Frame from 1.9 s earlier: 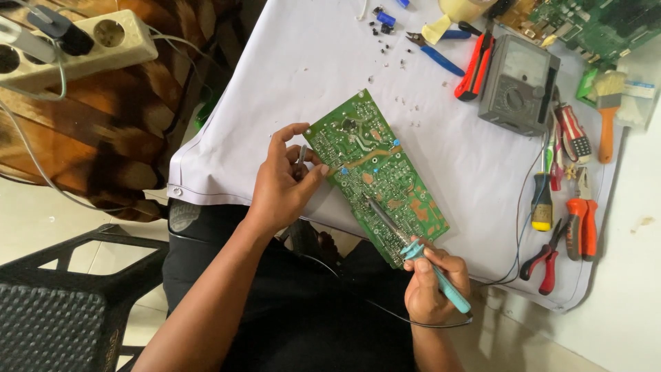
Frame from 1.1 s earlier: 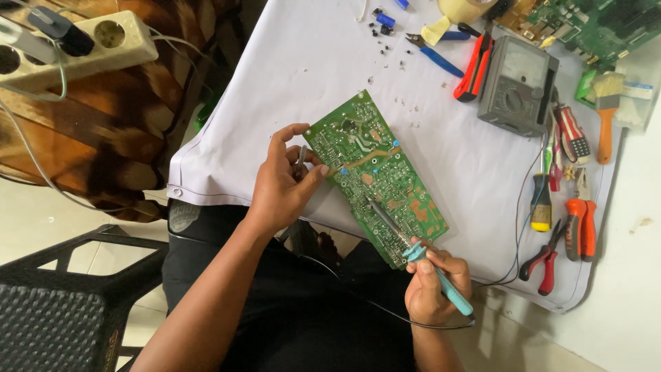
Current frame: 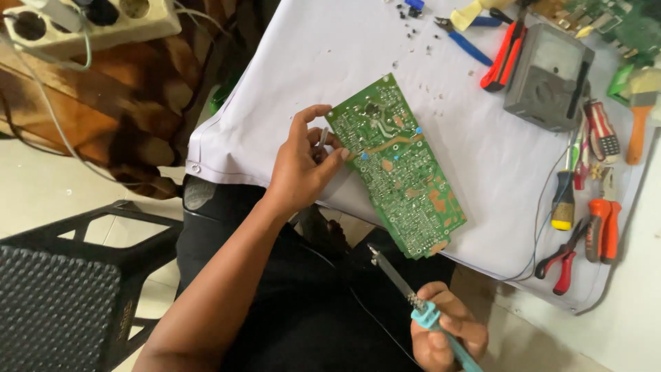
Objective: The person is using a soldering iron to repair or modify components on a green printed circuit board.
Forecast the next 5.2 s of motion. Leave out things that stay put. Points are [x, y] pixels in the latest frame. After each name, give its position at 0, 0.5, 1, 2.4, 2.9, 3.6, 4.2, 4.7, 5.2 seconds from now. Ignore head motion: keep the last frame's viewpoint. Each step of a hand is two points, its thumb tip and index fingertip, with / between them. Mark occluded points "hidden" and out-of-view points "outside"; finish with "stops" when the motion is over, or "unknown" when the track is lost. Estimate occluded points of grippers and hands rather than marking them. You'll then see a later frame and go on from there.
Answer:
light blue soldering iron: [426, 314] [420, 280] [438, 241] [433, 239] [433, 239] [439, 289] [426, 275] [456, 251] [445, 242]
right hand: [440, 336]/[446, 323] [433, 296]/[438, 285] [451, 254]/[453, 248] [444, 251]/[447, 245] [444, 252]/[447, 247] [455, 304]/[459, 294] [435, 290]/[445, 277] [465, 268]/[472, 259] [452, 256]/[455, 249]

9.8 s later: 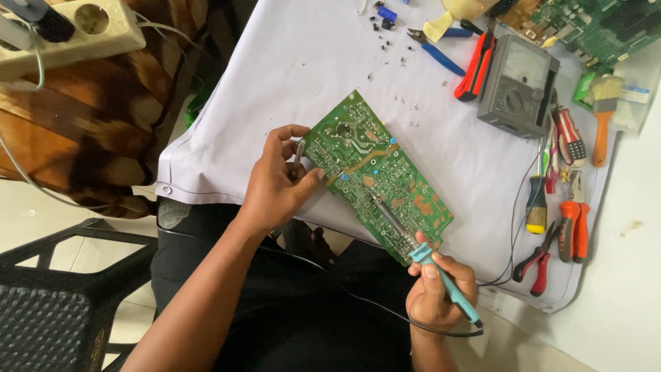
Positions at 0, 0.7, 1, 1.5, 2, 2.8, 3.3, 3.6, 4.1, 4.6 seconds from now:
light blue soldering iron: [421, 253] [427, 257] [428, 290] [405, 296] [433, 275] [425, 282] [418, 262] [416, 260] stops
right hand: [432, 267]/[432, 262] [439, 270]/[438, 266] [449, 312]/[445, 299] [418, 317]/[422, 300] [454, 280]/[439, 294] [444, 313]/[445, 290] [426, 273]/[432, 267] [425, 270]/[429, 266] stops

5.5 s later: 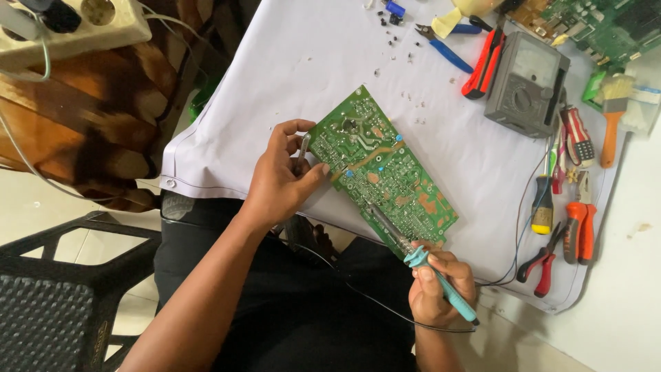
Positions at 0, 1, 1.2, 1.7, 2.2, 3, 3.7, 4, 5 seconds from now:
light blue soldering iron: [417, 257] [418, 257] [418, 257] [417, 257] [425, 268] [442, 293] [425, 269] [421, 262] [428, 332]
metal tweezers: [303, 152] [303, 152] [303, 152] [303, 152] [301, 149] [290, 147] hidden hidden [306, 176]
left hand: [324, 167]/[313, 127] [325, 167]/[314, 128] [325, 167]/[312, 129] [324, 167]/[312, 129] [325, 161]/[314, 122] [312, 158]/[300, 124] [315, 171]/[318, 129] [313, 172]/[321, 142] [337, 305]/[332, 297]
right hand: [426, 268]/[430, 264] [427, 267]/[430, 264] [429, 268]/[431, 264] [428, 267]/[431, 263] [437, 284]/[441, 278] [450, 312]/[460, 303] unknown

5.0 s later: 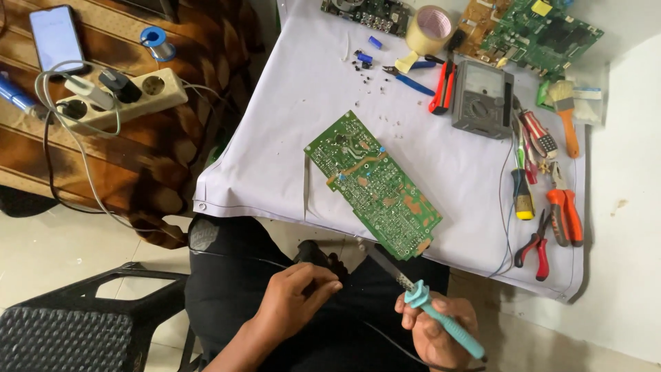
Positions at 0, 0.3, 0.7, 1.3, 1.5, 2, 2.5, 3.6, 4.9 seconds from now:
light blue soldering iron: [417, 296] [418, 293] [413, 299] [403, 298] [401, 298] [397, 299] [423, 289] [425, 277] [423, 290]
left hand: [339, 286]/[335, 280] [328, 277]/[322, 272] [315, 278]/[304, 279] [315, 273]/[315, 261] [299, 263]/[332, 257] [298, 255]/[323, 245] [325, 252]/[301, 260] [345, 247]/[335, 239] [335, 265]/[354, 234]
right hand: [432, 324]/[437, 305] [444, 320]/[436, 289] [437, 330]/[429, 309] [408, 319]/[420, 304] [406, 317]/[416, 304] [401, 315]/[409, 314] [428, 308]/[442, 297] [444, 284]/[440, 292] [431, 310]/[439, 298]

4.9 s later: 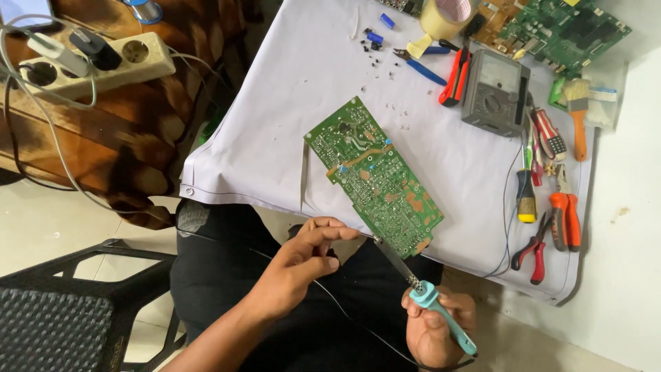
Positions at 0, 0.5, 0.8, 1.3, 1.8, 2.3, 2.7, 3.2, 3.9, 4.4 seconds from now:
light blue soldering iron: [424, 295] [417, 301] [416, 301] [412, 298] [423, 289] [416, 292] [425, 279] [431, 254] [413, 247] [410, 244]
left hand: [334, 265]/[356, 233] [328, 247]/[317, 252] [325, 253]/[355, 239] [296, 224]/[310, 196] [334, 236]/[350, 215] [307, 224]/[319, 190] [337, 226]/[313, 227] [316, 156]/[305, 126] [318, 153]/[308, 124] [318, 153]/[309, 124]
right hand: [431, 316]/[440, 304] [417, 320]/[434, 309] [415, 318]/[431, 312] [409, 314]/[426, 311] [429, 309]/[440, 297] [418, 312]/[433, 302] [429, 300]/[438, 287] [434, 270]/[447, 259] [421, 258]/[428, 248] [417, 256]/[424, 246]

